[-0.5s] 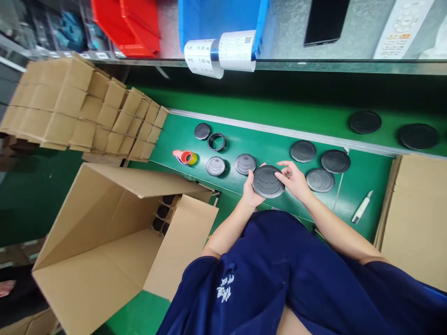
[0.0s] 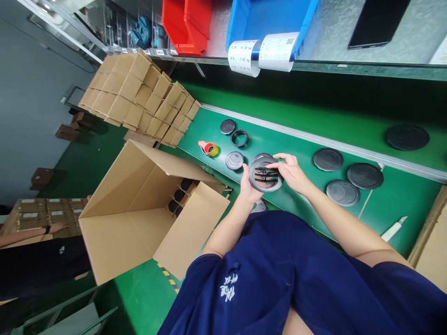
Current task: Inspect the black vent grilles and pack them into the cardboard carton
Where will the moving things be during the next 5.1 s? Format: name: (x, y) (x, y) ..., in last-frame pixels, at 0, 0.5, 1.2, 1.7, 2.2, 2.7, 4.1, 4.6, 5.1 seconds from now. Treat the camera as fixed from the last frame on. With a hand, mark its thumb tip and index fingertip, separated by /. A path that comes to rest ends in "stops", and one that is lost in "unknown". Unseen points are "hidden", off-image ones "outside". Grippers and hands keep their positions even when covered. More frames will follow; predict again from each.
black round vent grille: (265, 174) (252, 168) (243, 167) (240, 168) (247, 175) (235, 166) (243, 139) stops
black round vent grille: (407, 138) (407, 138) (407, 138) (407, 138) (407, 138) (407, 138) (407, 138) (329, 138) (299, 164)
left hand: (244, 163)/(264, 158) (232, 157)/(252, 153) (225, 157)/(243, 152) (221, 157)/(238, 152) (226, 168)/(243, 164) (217, 158)/(231, 151) (231, 165)/(231, 166) (297, 144)/(298, 143) (278, 148)/(293, 145)
right hand: (278, 167)/(266, 168) (272, 151)/(258, 159) (259, 147)/(246, 159) (254, 146)/(241, 158) (261, 158)/(249, 167) (252, 154)/(238, 153) (329, 105)/(345, 108) (333, 143)/(338, 153) (310, 161)/(297, 158)

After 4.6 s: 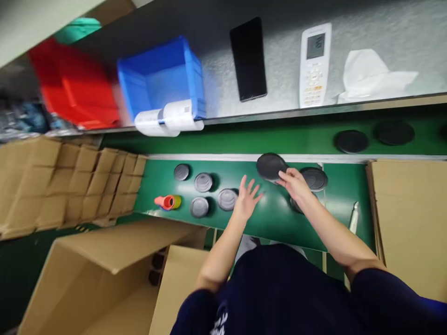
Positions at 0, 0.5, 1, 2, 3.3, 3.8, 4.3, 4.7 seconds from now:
black round vent grille: (271, 167) (250, 208) (212, 208) (197, 205) (272, 204) (268, 197) (282, 214) (307, 205)
left hand: (246, 186)/(248, 179) (227, 202)/(241, 190) (182, 208)/(203, 193) (176, 200)/(192, 190) (261, 184)/(278, 188) (261, 182)/(266, 176) (279, 198)/(284, 193) (284, 205)/(286, 201)
right hand: (276, 171)/(285, 175) (258, 209)/(249, 203) (211, 196)/(209, 201) (195, 197)/(195, 196) (292, 204)/(286, 185) (263, 223)/(271, 180) (267, 236)/(277, 198) (288, 221)/(306, 190)

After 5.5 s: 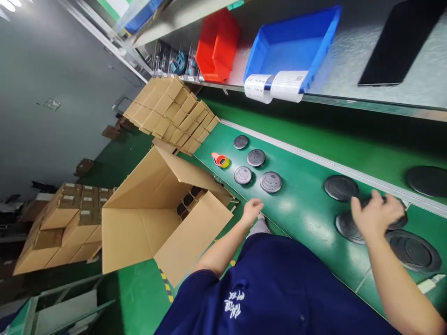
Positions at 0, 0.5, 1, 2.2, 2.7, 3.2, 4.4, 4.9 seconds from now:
black round vent grille: (242, 175) (243, 175) (178, 215) (196, 207) (187, 206) stops
black round vent grille: (271, 182) (269, 182) (237, 193) (198, 197) (195, 199) stops
black round vent grille: (256, 158) (256, 158) (256, 158) (256, 158) (256, 158) (234, 200) (210, 192) (200, 191)
left hand: (265, 204)/(262, 201) (256, 184)/(249, 166) (191, 220)/(177, 209) (200, 210)/(197, 207) (180, 198)/(182, 198) (228, 211)/(228, 188) (216, 190)/(212, 186) (208, 194)/(210, 193)
right hand: (351, 199)/(371, 189) (264, 191)/(274, 173) (237, 200)/(242, 180) (195, 208)/(196, 203) (239, 163)/(245, 172) (226, 194)/(236, 196) unknown

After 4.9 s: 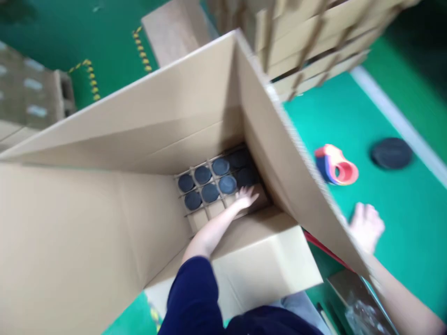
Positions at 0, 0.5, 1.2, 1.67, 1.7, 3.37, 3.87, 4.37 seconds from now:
left hand: (256, 195)/(251, 188) (351, 305)/(337, 280) outside outside outside outside unknown
right hand: (336, 211)/(349, 201) (348, 248)/(345, 231) outside outside outside unknown

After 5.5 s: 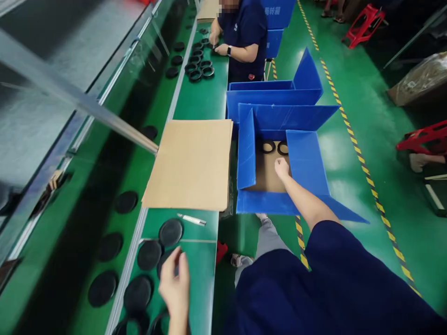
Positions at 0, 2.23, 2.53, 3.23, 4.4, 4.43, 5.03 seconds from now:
black round vent grille: (103, 288) (103, 288) (103, 288) (103, 288) (108, 315) (103, 319) outside
bunch of black plastic rings: (274, 147) hidden (197, 302) (202, 315) (184, 312) stops
left hand: (185, 259)/(183, 250) (194, 305)/(180, 303) outside outside outside outside outside

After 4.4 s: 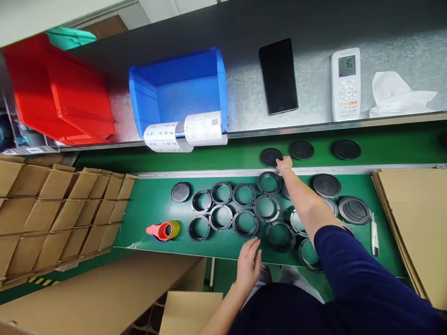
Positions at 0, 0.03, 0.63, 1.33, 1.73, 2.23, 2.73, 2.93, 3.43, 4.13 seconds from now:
black round vent grille: (271, 157) (270, 156) (283, 223) (360, 300) (381, 317) (373, 309) (344, 250) (340, 234) (339, 234) (350, 236)
black round vent grille: (301, 150) (301, 150) (301, 150) (301, 150) (301, 150) (301, 150) (301, 150) (301, 150) (301, 150) (275, 196)
left hand: (258, 255)/(261, 242) (256, 254)/(259, 242) (263, 208)/(282, 202) (330, 263)/(360, 266) (344, 274)/(373, 273) (332, 267)/(357, 271) (315, 266)/(327, 271) (309, 266)/(319, 272) (284, 255)/(291, 258) (261, 206)/(266, 199)
right hand: (274, 155)/(277, 157) (274, 155)/(277, 157) (301, 240)/(301, 233) (397, 324)/(352, 285) outside/(381, 292) outside/(360, 283) (330, 267)/(337, 234) (330, 244)/(340, 220) (327, 221)/(332, 203) (287, 206)/(294, 207)

